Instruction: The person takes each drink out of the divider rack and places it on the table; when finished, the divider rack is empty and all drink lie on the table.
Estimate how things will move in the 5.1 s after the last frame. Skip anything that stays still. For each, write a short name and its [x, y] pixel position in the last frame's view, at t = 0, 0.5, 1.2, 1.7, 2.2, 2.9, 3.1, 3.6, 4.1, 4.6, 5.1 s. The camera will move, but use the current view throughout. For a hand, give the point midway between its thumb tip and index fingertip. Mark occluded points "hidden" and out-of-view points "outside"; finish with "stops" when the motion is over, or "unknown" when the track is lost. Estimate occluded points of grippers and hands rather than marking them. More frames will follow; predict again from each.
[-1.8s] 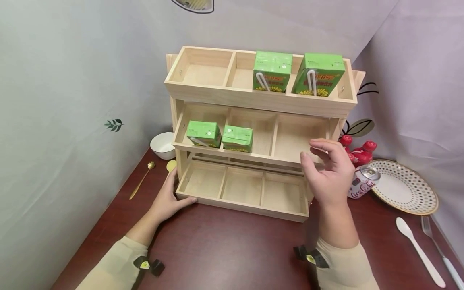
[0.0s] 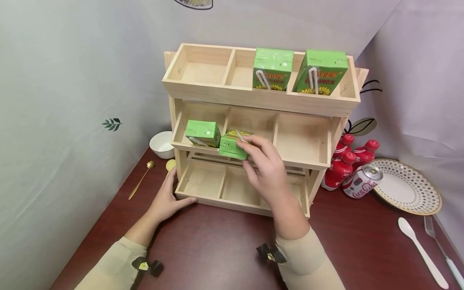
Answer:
green juice box: [234, 145] [253, 144] [281, 154] [310, 166] [337, 182] [342, 193] [340, 196] stops
right hand: [239, 148] [257, 146] [293, 158] [328, 170] [358, 188] [361, 194] [357, 196] [355, 199] [354, 198] [352, 183] [299, 174]

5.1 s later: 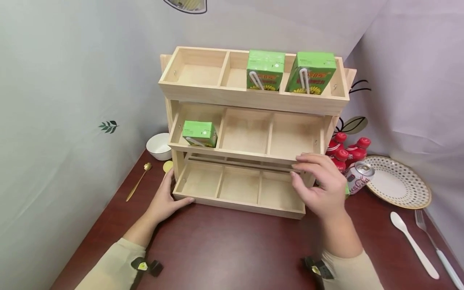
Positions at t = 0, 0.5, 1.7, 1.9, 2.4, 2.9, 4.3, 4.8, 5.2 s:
green juice box: [199, 134] [199, 134] [199, 134] [199, 135] [208, 141] [244, 147] [374, 184] [389, 188] [382, 190]
right hand: [292, 171] [249, 159] [200, 135] [202, 136] [214, 145] [254, 151] [401, 186] [417, 187] [406, 191]

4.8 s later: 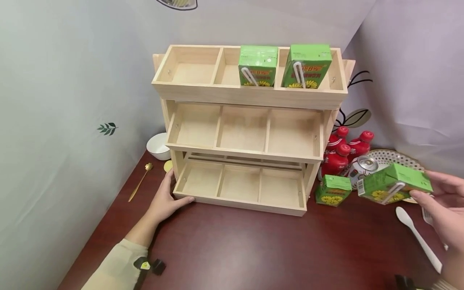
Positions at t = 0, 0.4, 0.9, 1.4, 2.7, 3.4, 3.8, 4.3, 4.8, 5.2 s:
green juice box: [393, 184] [385, 186] [372, 192] [366, 195] stops
green juice box: [307, 66] [307, 66] [307, 66] [307, 66] [307, 66] [307, 66] [307, 66] [315, 66] [340, 56] [352, 79]
right hand: [422, 183] [411, 187] [388, 190] [381, 193] [388, 126] [341, 62] [314, 59] [325, 57] [358, 42] [381, 70]

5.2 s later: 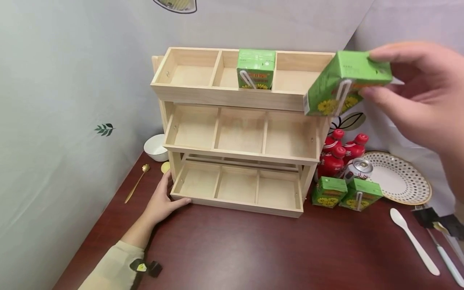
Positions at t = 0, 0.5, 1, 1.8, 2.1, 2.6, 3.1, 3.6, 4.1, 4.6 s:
green juice box: [347, 83] [358, 143] [351, 175] [340, 206] [332, 211] [331, 213] [331, 214] [327, 214] stops
right hand: [373, 75] [387, 143] [375, 178] [358, 206] [347, 211] [344, 216] [344, 215] [342, 212] [347, 185] [332, 126]

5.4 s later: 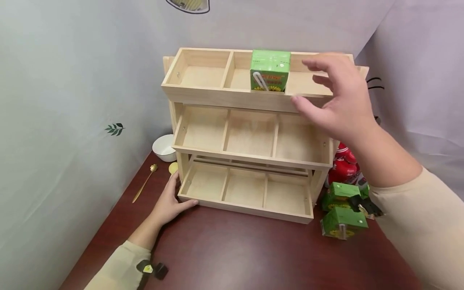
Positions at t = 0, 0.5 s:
right hand: [299, 79] [276, 65]

